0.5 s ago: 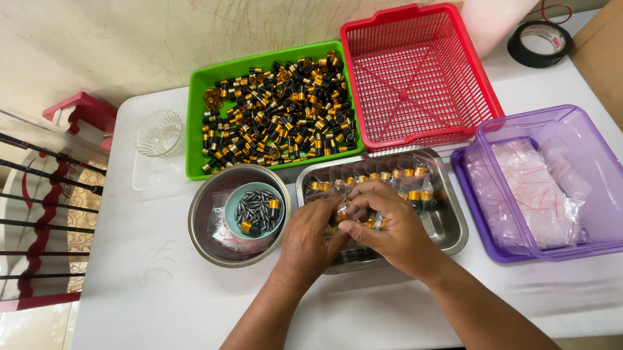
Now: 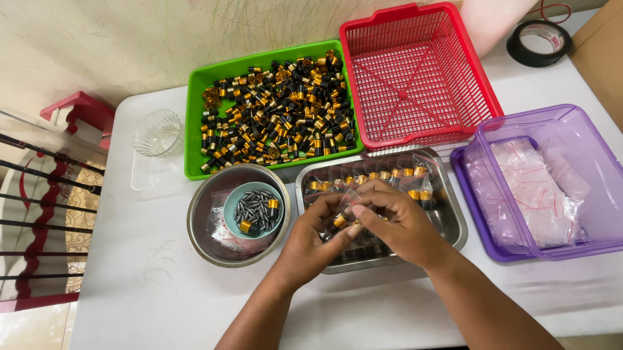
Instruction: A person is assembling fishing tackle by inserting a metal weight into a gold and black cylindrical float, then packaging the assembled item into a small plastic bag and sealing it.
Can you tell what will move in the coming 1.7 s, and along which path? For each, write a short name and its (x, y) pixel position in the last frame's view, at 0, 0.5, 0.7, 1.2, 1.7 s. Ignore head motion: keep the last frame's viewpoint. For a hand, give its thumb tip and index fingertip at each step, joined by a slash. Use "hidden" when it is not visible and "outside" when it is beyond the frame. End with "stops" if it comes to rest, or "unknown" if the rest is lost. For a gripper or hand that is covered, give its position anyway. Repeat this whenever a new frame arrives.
left hand: (360, 235)/(356, 205) (344, 219)/(349, 209) (345, 219)/(343, 207) (342, 216)/(342, 211) (345, 217)/(345, 217)
right hand: (355, 213)/(344, 217) (357, 209)/(347, 211) (364, 205)/(352, 205) (352, 218)/(347, 217) (352, 223)/(348, 219)

